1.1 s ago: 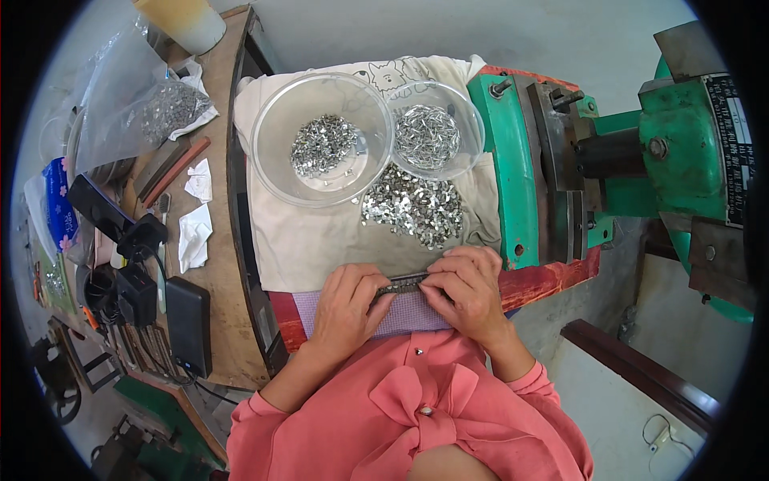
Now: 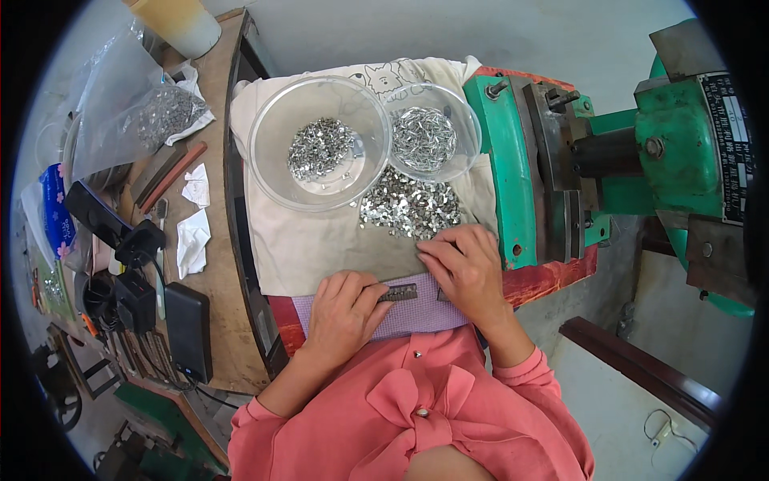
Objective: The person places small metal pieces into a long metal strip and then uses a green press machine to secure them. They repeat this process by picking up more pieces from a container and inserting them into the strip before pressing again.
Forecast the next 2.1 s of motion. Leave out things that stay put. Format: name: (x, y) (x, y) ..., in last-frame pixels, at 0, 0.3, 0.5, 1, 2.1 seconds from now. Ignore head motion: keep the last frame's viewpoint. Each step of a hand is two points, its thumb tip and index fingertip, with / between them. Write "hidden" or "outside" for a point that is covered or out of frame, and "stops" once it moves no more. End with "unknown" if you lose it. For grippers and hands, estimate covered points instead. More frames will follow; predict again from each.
left hand: (386, 307)/(383, 290) (385, 302)/(382, 295) (386, 303)/(383, 295) (403, 297)/(403, 293) (361, 265)/(362, 257)
right hand: (426, 257)/(427, 246) (424, 255)/(425, 248) (434, 258)/(434, 250) (423, 250)/(425, 241) (424, 286)/(430, 281)

